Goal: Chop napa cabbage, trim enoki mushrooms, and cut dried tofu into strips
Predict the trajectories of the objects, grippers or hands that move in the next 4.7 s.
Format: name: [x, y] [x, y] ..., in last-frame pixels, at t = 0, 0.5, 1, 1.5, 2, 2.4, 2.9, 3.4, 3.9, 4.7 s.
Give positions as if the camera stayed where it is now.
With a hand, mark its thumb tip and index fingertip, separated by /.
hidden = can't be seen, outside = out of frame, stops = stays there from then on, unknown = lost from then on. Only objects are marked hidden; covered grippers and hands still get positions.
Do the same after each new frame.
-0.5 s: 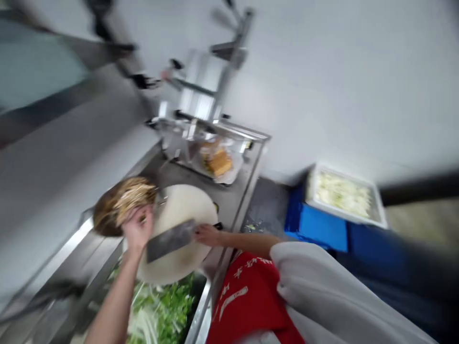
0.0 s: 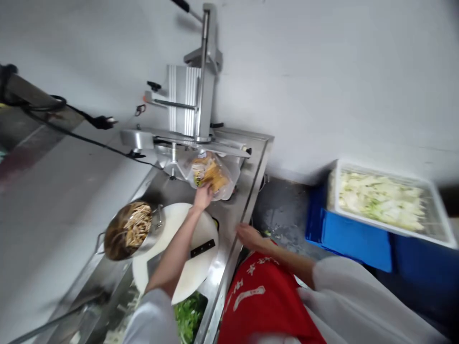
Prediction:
stack of dried tofu slabs: [214, 178] [213, 179] [209, 176] [209, 177] [178, 226] [182, 285] [181, 284] [180, 284] [180, 286] [173, 288]
left hand: [208, 190]/[211, 183] [217, 185]/[214, 174] [218, 187]/[213, 180] [216, 189]/[213, 180] [184, 231]/[173, 221] [181, 296]/[175, 283] [182, 295]/[164, 286] [172, 297]/[168, 290] [186, 300]/[171, 286] [179, 303]/[159, 289]
right hand: [237, 236]/[234, 239] [271, 219]/[267, 222] [270, 215]/[267, 219] [268, 219]/[265, 223] [229, 218]/[222, 211] [188, 286]/[170, 282] [185, 288]/[175, 276] [179, 279]/[179, 263] [187, 290]/[168, 284] [179, 291]/[168, 281]

